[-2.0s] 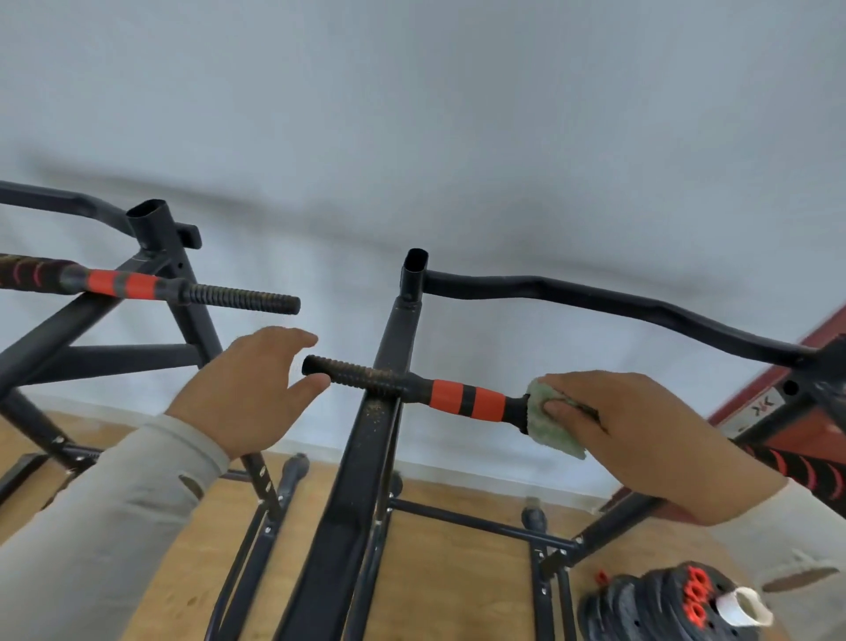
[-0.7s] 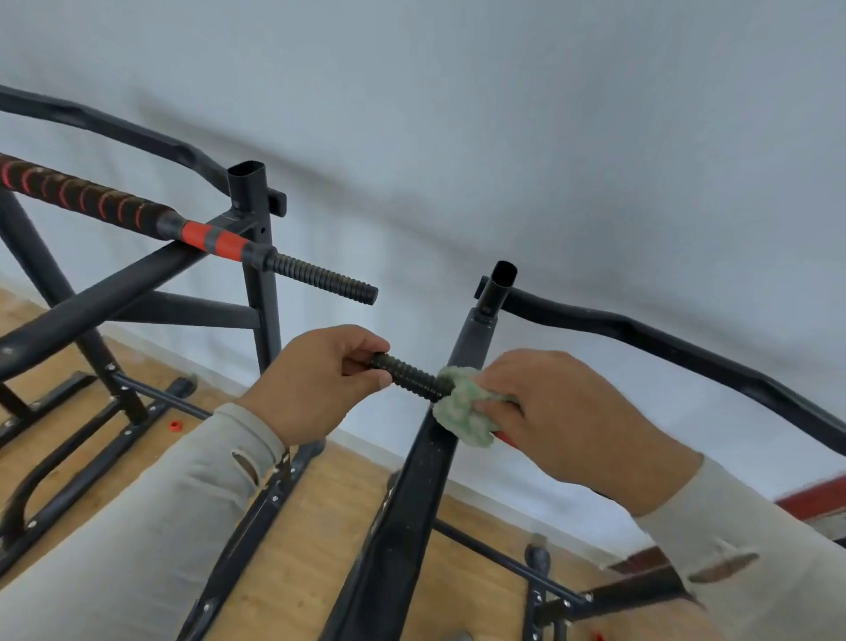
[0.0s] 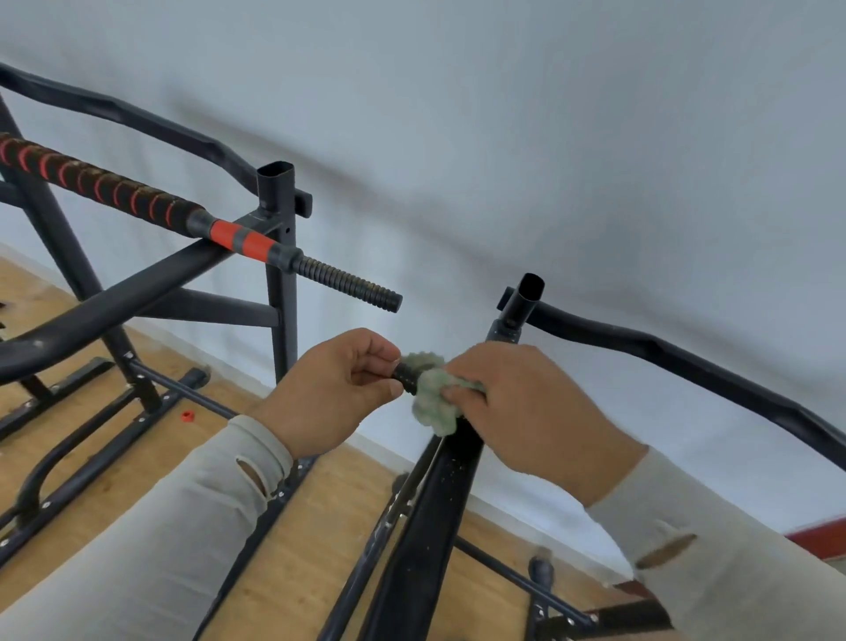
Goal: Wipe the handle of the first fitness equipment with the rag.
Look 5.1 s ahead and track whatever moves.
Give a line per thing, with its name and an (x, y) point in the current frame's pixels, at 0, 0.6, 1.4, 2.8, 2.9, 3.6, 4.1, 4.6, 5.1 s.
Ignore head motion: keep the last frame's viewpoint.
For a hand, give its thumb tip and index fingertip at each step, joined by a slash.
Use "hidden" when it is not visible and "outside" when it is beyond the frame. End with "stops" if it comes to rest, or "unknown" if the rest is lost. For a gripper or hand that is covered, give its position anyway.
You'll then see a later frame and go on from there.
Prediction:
green rag: (434, 394) (398, 374) (443, 399) (474, 453) (533, 449) (603, 479) (565, 465) (764, 572) outside
black and red foam-grip bar: (407, 378) (409, 379) (412, 379) (761, 577) (845, 620) (555, 461) outside outside outside
left hand: (399, 386)/(399, 361) (395, 388)/(395, 379) (396, 380)/(409, 367) (395, 381)/(405, 368) (398, 381)/(408, 367) (421, 386)/(443, 364) (418, 393)/(441, 373) (595, 450)/(625, 425) outside
right hand: (454, 385)/(457, 416) (410, 355)/(412, 380) (465, 391)/(467, 407) (522, 480)/(503, 480) (575, 471)/(574, 456) (624, 453)/(653, 498) (597, 457)/(592, 468) (796, 559)/(828, 627) outside

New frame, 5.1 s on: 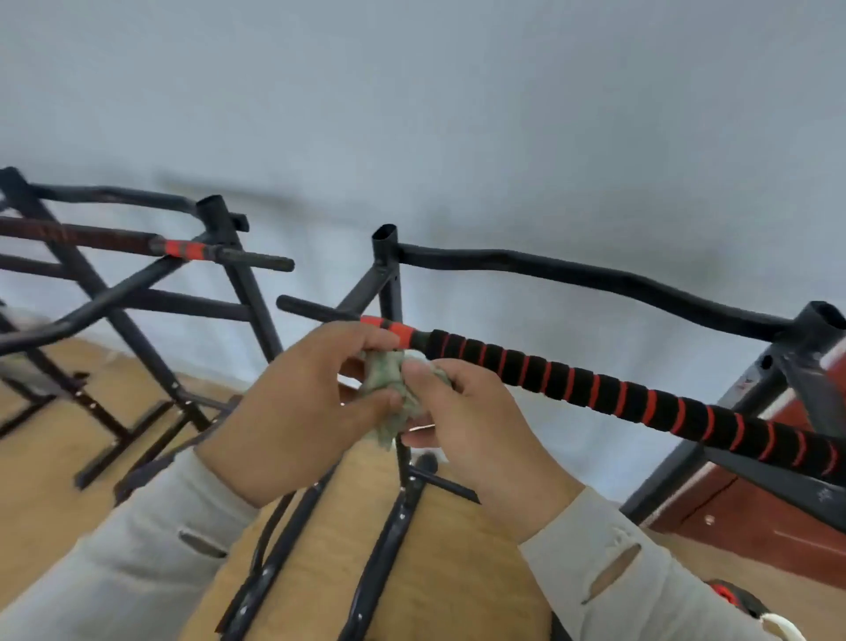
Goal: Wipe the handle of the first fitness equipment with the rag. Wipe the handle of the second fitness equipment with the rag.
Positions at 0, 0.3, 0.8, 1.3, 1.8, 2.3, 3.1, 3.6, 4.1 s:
green rag: (391, 393) (263, 555) outside hidden outside outside outside outside outside
left hand: (402, 398)/(406, 350) (196, 468)/(228, 507) outside unknown
right hand: (410, 359)/(394, 390) (268, 489)/(285, 540) outside unknown

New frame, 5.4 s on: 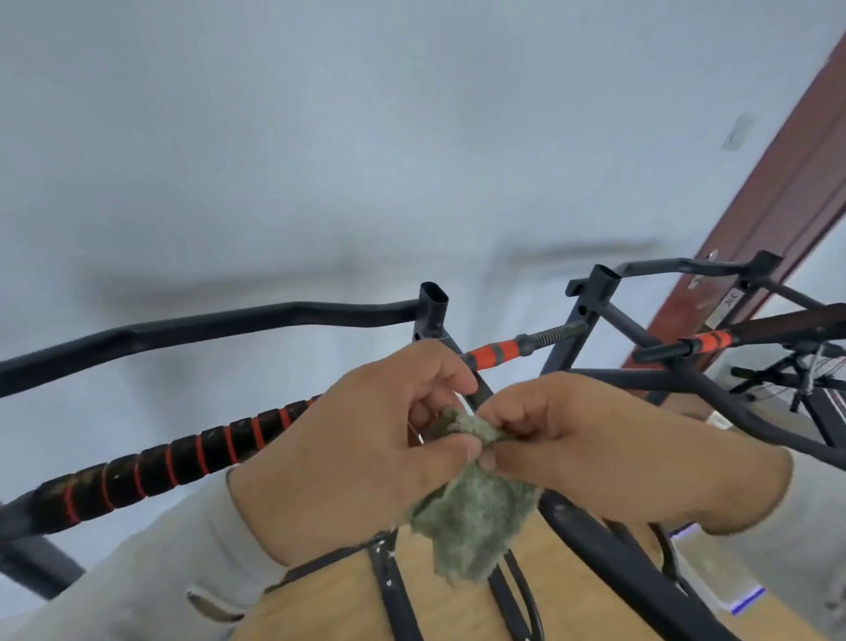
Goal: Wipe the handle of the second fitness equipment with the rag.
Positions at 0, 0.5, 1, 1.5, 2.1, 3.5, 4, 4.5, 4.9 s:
green rag: (473, 505) (522, 339) (519, 347) (529, 346) (529, 345) (538, 340) (555, 337) (566, 329) (526, 339)
black and red foam-grip bar: (225, 445) (282, 412) (299, 405) (312, 403) (493, 355) (332, 399) (342, 403) (356, 399) (366, 393)
left hand: (473, 438)/(480, 393) (479, 365)/(450, 352) (485, 356)/(479, 353) (481, 365)/(476, 351) (490, 361)/(483, 351) (477, 368)/(484, 347) (493, 362)/(487, 342) (490, 369)/(489, 336) (501, 364)/(495, 334)
right hand: (477, 449)/(474, 460) (545, 346)/(535, 343) (535, 356)/(514, 331) (566, 345)/(532, 328) (552, 344)/(531, 337) (572, 349)/(543, 322) (578, 344)/(553, 324) (593, 342)/(569, 328) (560, 345)/(530, 341)

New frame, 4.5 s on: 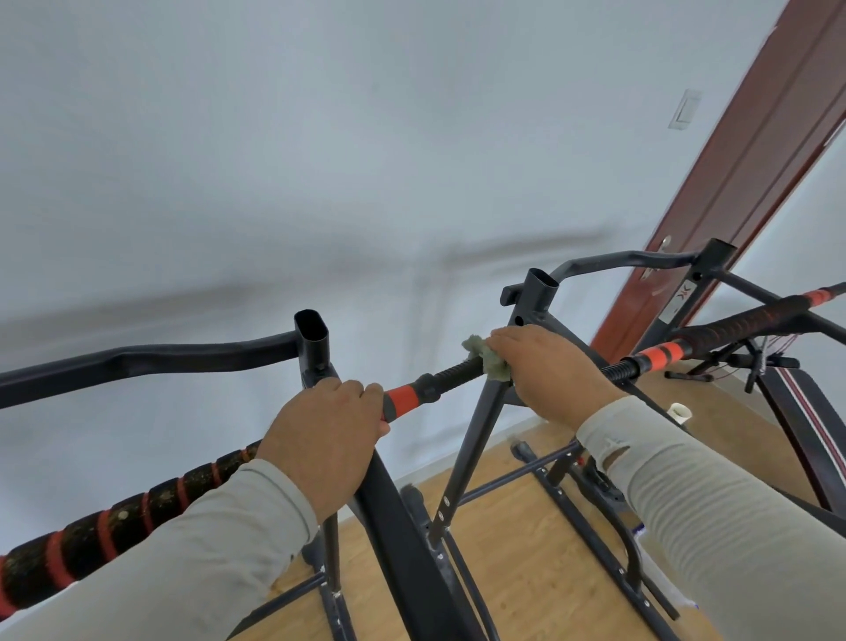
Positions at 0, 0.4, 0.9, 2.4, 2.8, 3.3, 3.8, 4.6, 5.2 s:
green rag: (488, 357) (433, 378) (465, 362) (497, 368) (464, 378) (397, 385) (339, 430) (272, 440) (268, 427)
black and red foam-grip bar: (172, 500) (185, 491) (173, 492) (131, 510) (128, 510) outside outside outside outside
left hand: (379, 427)/(381, 381) (391, 421)/(387, 377) (388, 423)/(384, 381) (383, 416)/(375, 395) (381, 416)/(374, 396) (351, 423)/(343, 357) (213, 505)/(210, 473) (104, 526)/(100, 499) (91, 522)/(81, 495)
right hand: (521, 372)/(491, 355) (476, 384)/(438, 380) (495, 361)/(474, 370) (526, 386)/(516, 363) (492, 389)/(477, 369) (420, 375)/(399, 373) (354, 428)/(346, 415) (302, 453)/(278, 415) (339, 441)/(295, 424)

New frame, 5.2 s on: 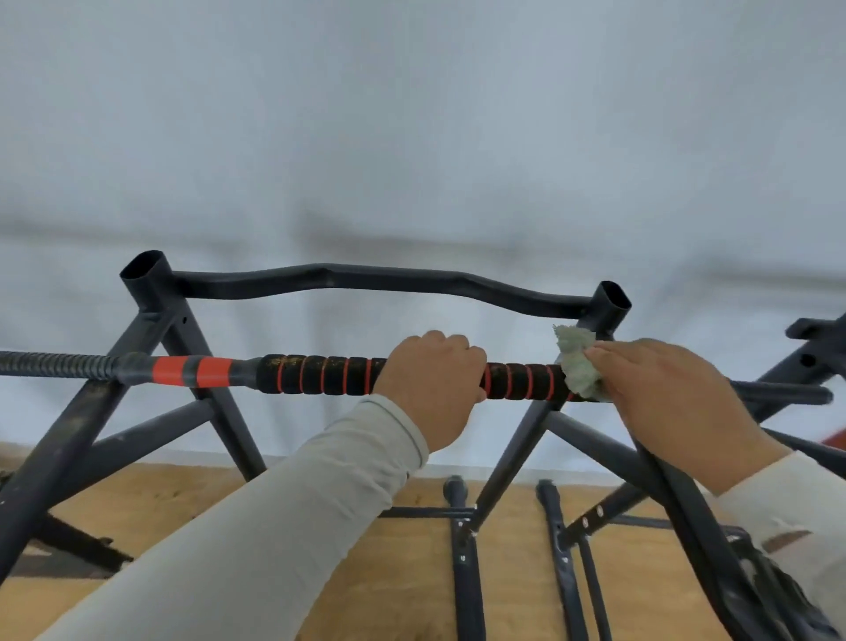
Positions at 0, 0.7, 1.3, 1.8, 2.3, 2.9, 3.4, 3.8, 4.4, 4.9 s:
green rag: (578, 362) (579, 369) (501, 374) (486, 364) (535, 366) (428, 369) (522, 364) (487, 365) (443, 362) (485, 361)
left hand: (488, 374)/(479, 356) (492, 380)/(479, 364) (492, 377)/(479, 362) (492, 380)/(478, 360) (435, 377)/(427, 329) (423, 380)/(405, 365) stops
right hand: (636, 394)/(605, 367) (611, 411)/(605, 395) (535, 389)/(512, 377) (515, 369)/(503, 380) (560, 384)/(543, 369) (443, 379)/(435, 369) (548, 378)/(538, 385) (522, 397)/(497, 373) (466, 378)/(444, 369) (499, 363)/(496, 384)

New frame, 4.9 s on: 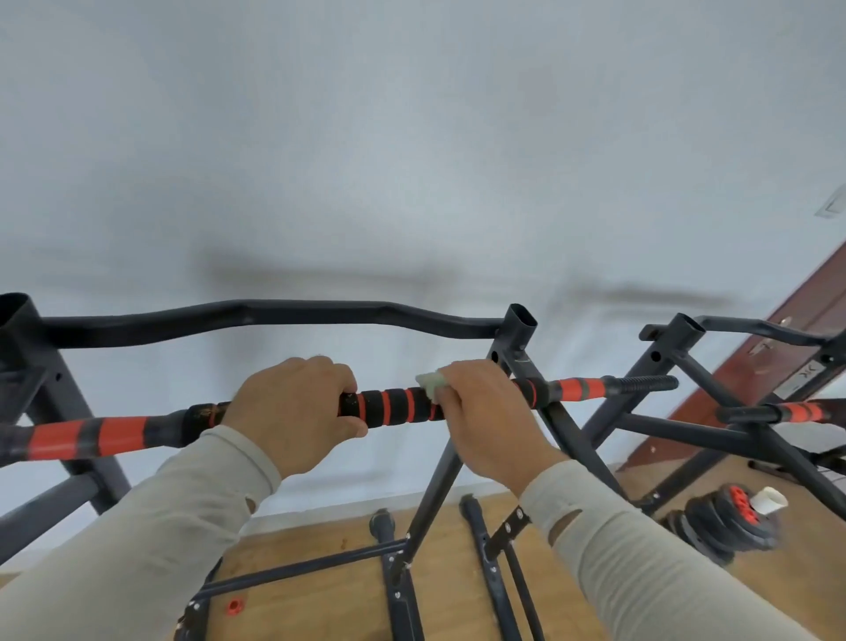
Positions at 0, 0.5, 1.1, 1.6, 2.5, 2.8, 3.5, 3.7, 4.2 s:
green rag: (431, 385) (410, 397) (314, 412) (303, 405) (366, 397) (354, 397) (353, 400) (330, 406) (332, 405)
black and red foam-grip bar: (377, 407) (349, 413) (366, 412) (366, 413) (367, 412) (367, 414) (384, 410) (379, 410) (404, 410)
left hand: (372, 413)/(354, 395) (316, 422)/(294, 400) (313, 424)/(287, 413) (313, 421)/(289, 406) (313, 426)/(289, 405) (312, 427)/(289, 405) (314, 428)/(293, 408) (314, 429)/(292, 413) (120, 475)/(131, 377)
right hand: (444, 385)/(442, 405) (423, 399)/(417, 385) (350, 431)/(323, 407) (341, 422)/(329, 426) (405, 406)/(388, 404) (383, 408)/(368, 414) (377, 417)/(359, 415) (348, 418)/(336, 414) (350, 425)/(343, 403)

